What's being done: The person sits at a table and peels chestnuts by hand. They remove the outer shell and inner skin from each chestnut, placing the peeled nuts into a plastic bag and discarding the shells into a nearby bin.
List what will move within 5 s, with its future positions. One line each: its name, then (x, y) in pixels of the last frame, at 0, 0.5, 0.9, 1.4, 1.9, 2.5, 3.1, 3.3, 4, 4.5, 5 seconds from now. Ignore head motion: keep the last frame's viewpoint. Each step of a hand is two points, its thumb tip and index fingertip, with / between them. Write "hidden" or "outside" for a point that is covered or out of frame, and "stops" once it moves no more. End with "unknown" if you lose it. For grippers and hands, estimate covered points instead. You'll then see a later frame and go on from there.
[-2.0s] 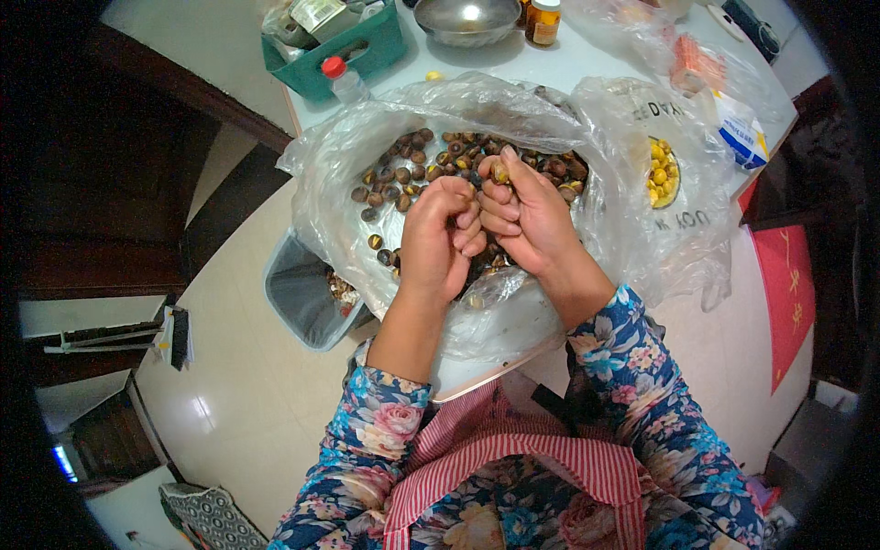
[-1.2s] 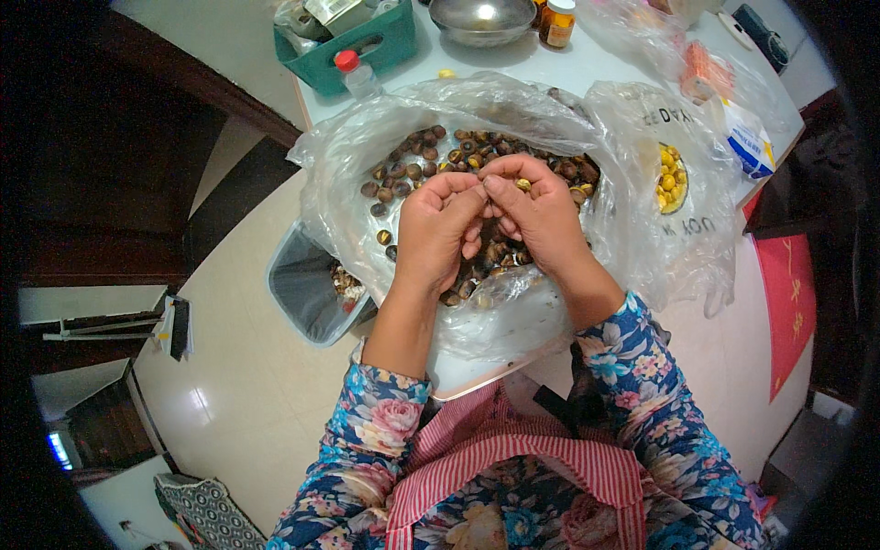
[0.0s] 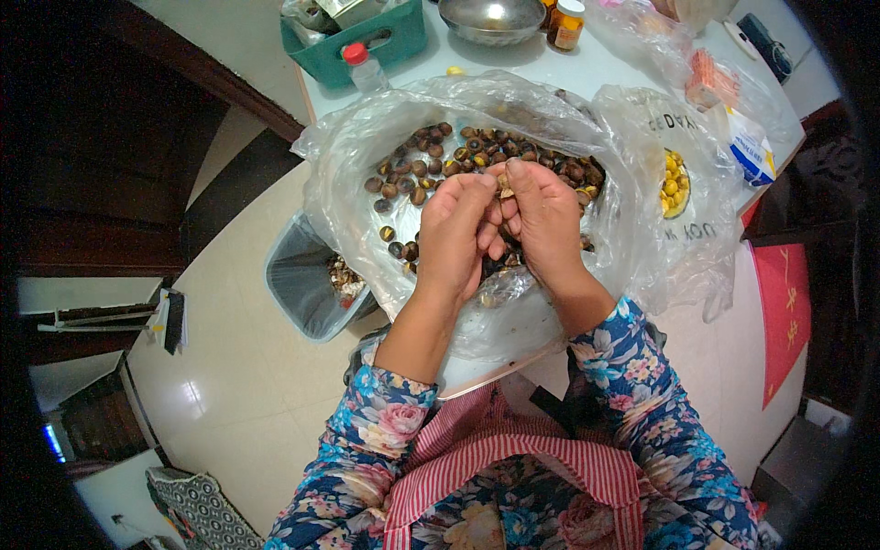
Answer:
handful of brown chestnut shell pieces: hidden hidden hidden hidden hidden (496, 199) (476, 206) (477, 216) hidden hidden (486, 198)
left hand: (489, 183)/(491, 187) (498, 190)/(496, 191) (496, 191)/(489, 194) (491, 187)/(485, 199) (492, 189)/(487, 202) (492, 192)/(492, 193) (472, 191)/(490, 178) (481, 188)/(495, 178) (490, 180)/(495, 187) (485, 183)/(490, 184) (480, 186)/(488, 181)
right hand: (516, 163)/(490, 176) (507, 174)/(488, 180) (502, 184)/(495, 184) (501, 184)/(502, 183) (498, 181)/(500, 180) (525, 157)/(503, 174) (532, 156)/(508, 166) (531, 155)/(506, 167) (509, 170)/(492, 170) (495, 186)/(496, 176) (521, 161)/(493, 171)

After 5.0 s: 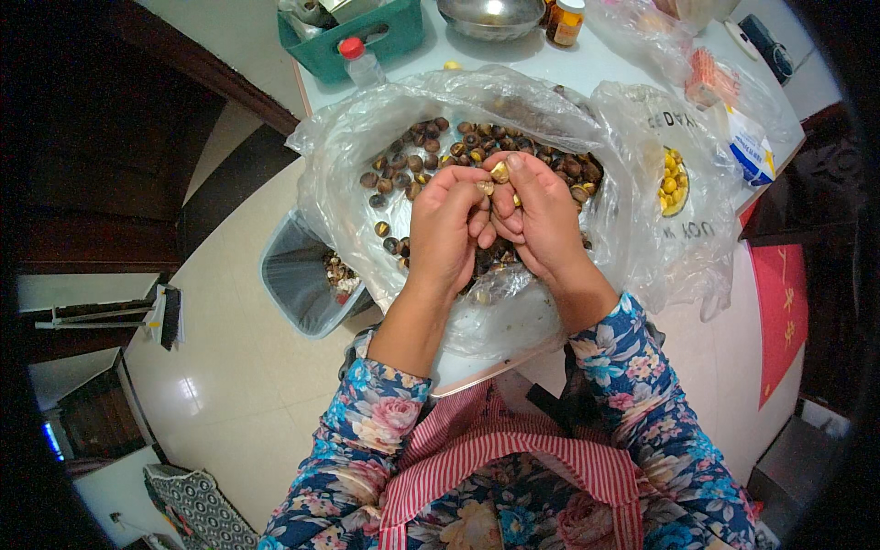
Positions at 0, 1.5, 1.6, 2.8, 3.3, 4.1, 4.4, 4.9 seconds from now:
chestnut with a broken yellow kernel: (500, 172) (510, 197) (511, 197) hidden hidden hidden hidden hidden
chestnut with brown skin and yellow kernel: hidden hidden hidden hidden hidden (515, 199) (499, 203) (500, 181)
handful of brown chestnut shell pieces: (483, 194) (411, 196) (408, 195) (380, 203) (420, 198) hidden hidden hidden
left hand: (477, 182)/(485, 177) (415, 168)/(421, 172) (411, 168)/(417, 172) (377, 179)/(379, 174) (420, 171)/(421, 164) (491, 171)/(490, 204) (491, 183)/(487, 201) (491, 177)/(497, 185)
right hand: (518, 156)/(490, 167) (526, 156)/(494, 163) (528, 157)/(493, 160) (534, 228)/(527, 203) (544, 225)/(547, 208) (528, 216)/(524, 184) (518, 207)/(506, 180) (513, 173)/(498, 169)

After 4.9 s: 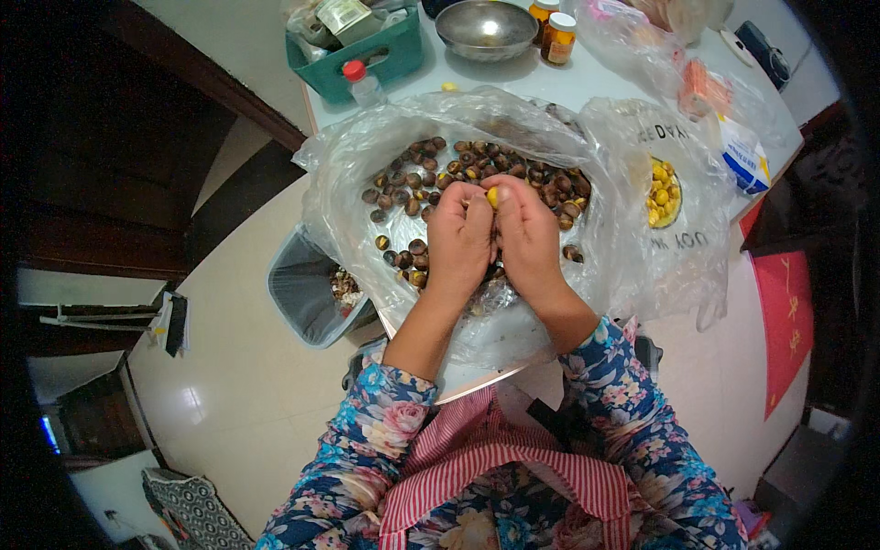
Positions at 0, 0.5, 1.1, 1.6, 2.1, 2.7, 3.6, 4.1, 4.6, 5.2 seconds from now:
chestnut with brown skin and yellow kernel: (492, 197) (495, 186) (495, 187) (486, 191) (475, 196) (497, 183) (486, 196) (487, 195) (489, 198) (467, 193)
handful of brown chestnut shell pieces: hidden hidden (453, 201) (453, 203) (459, 210) (467, 219) (454, 212) (461, 222) (451, 212) (430, 206)
left hand: (484, 193)/(490, 201) (472, 184)/(479, 192) (480, 183)/(484, 192) (480, 198)/(481, 193) (470, 199)/(461, 201) (466, 194)/(473, 193) (477, 207)/(476, 203) (463, 185)/(473, 189) (482, 202)/(481, 197) (466, 196)/(461, 189)
right hand: (505, 189)/(491, 185) (512, 176)/(480, 176) (510, 172)/(479, 175) (498, 185)/(477, 181) (480, 204)/(477, 183) (518, 165)/(481, 177) (495, 183)/(483, 187) (503, 172)/(482, 181) (497, 174)/(479, 185) (477, 192)/(473, 193)

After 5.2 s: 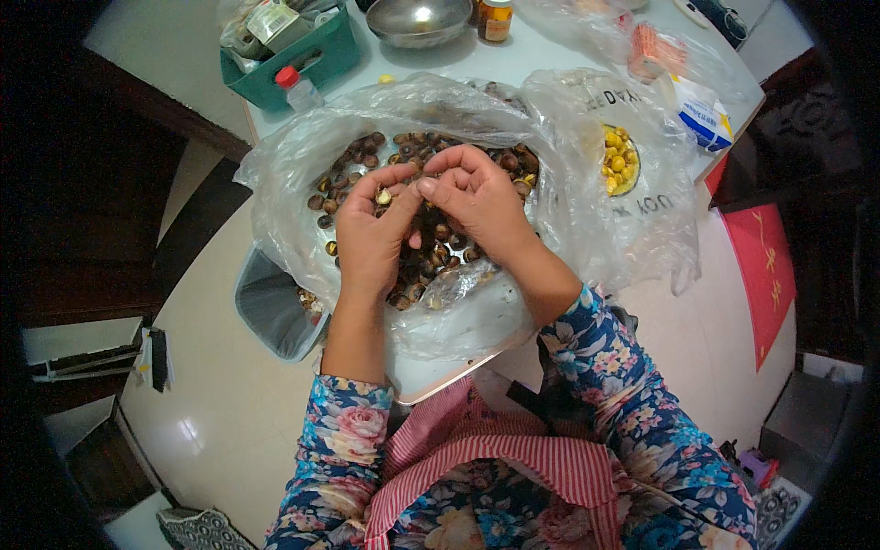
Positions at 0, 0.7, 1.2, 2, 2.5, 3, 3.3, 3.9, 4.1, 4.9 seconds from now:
chestnut with brown skin and yellow kernel: (419, 180) (417, 194) (446, 184) hidden hidden hidden hidden (453, 186) (448, 191) (455, 177)
handful of brown chestnut shell pieces: (384, 198) (395, 208) (414, 227) hidden hidden hidden hidden (413, 195) (412, 195) (426, 212)
left hand: (419, 183)/(414, 177) (421, 205)/(426, 206) (420, 200)/(428, 201) (437, 174)/(440, 180) (451, 176)/(453, 194) (455, 202)/(465, 213) (434, 193)/(447, 203) (440, 192)/(437, 195) (438, 194)/(435, 194) (432, 182)/(438, 186)
right hand: (430, 177)/(426, 179) (423, 195)/(428, 194) (449, 157)/(431, 177) (451, 163)/(449, 172) (469, 184)/(468, 185) (478, 193)/(473, 203) (452, 187)/(445, 195) (455, 172)/(439, 180) (453, 179)/(440, 182) (463, 155)/(442, 168)

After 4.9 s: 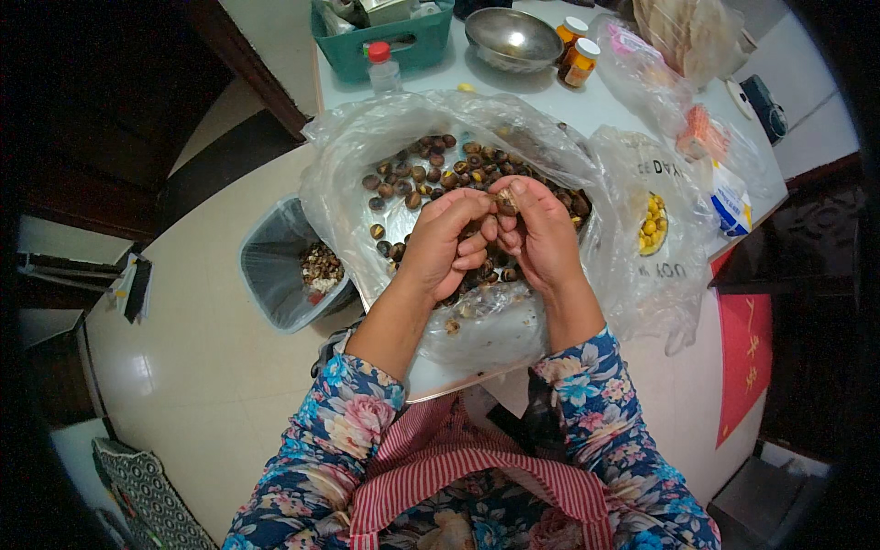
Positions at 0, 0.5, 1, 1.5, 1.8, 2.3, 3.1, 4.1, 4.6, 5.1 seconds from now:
chestnut with brown skin and yellow kernel: (506, 202) (508, 196) (504, 194) (495, 207) (487, 215) (502, 195) (482, 204) (669, 211) (657, 241) hidden
handful of brown chestnut shell pieces: (470, 227) (463, 220) (453, 205) (454, 209) (451, 208) (454, 230) (444, 209) (301, 223) hidden hidden
left hand: (485, 201)/(488, 206) (471, 197)/(475, 199) (485, 200)/(484, 201) (485, 213)/(482, 211) (479, 215)/(476, 214) (467, 204)/(474, 212) (474, 207)/(473, 202) (301, 199)/(307, 188) (258, 214)/(257, 211) (478, 264)/(482, 244)
right hand: (519, 183)/(495, 190) (521, 187)/(508, 180) (507, 210)/(509, 177) (494, 223)/(490, 195) (489, 229)/(486, 204) (510, 201)/(503, 180) (493, 211)/(488, 192) (674, 215)/(678, 205) (678, 223)/(684, 213) (556, 245)/(555, 228)

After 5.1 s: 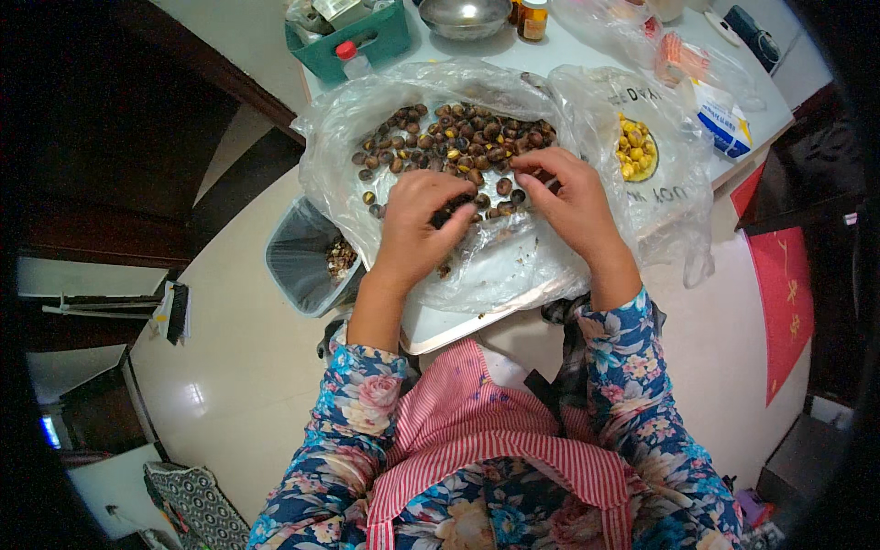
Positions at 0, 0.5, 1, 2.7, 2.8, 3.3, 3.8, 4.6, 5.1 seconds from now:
round chestnut with bright yellow kernel: hidden (529, 175) (527, 152) (459, 174) (459, 173) (470, 169) (473, 163) (447, 154) (489, 136)
brown chestnut shell: hidden hidden hidden hidden hidden (455, 185) (446, 191) (443, 189) (422, 189)
left hand: (461, 209)/(459, 188) (473, 211)/(467, 202) (411, 165)/(412, 161) (460, 181)/(456, 182) (459, 180)/(456, 182) (448, 181)/(448, 176) (442, 156)/(455, 167) (432, 157)/(451, 152) (424, 159)/(434, 161)
right hand: (533, 178)/(528, 162) (529, 186)/(530, 167) (528, 162)/(532, 139) (463, 163)/(467, 182) (463, 162)/(466, 182) (479, 141)/(480, 186) (483, 136)/(476, 179) (452, 166)/(467, 154) (495, 137)/(487, 132)

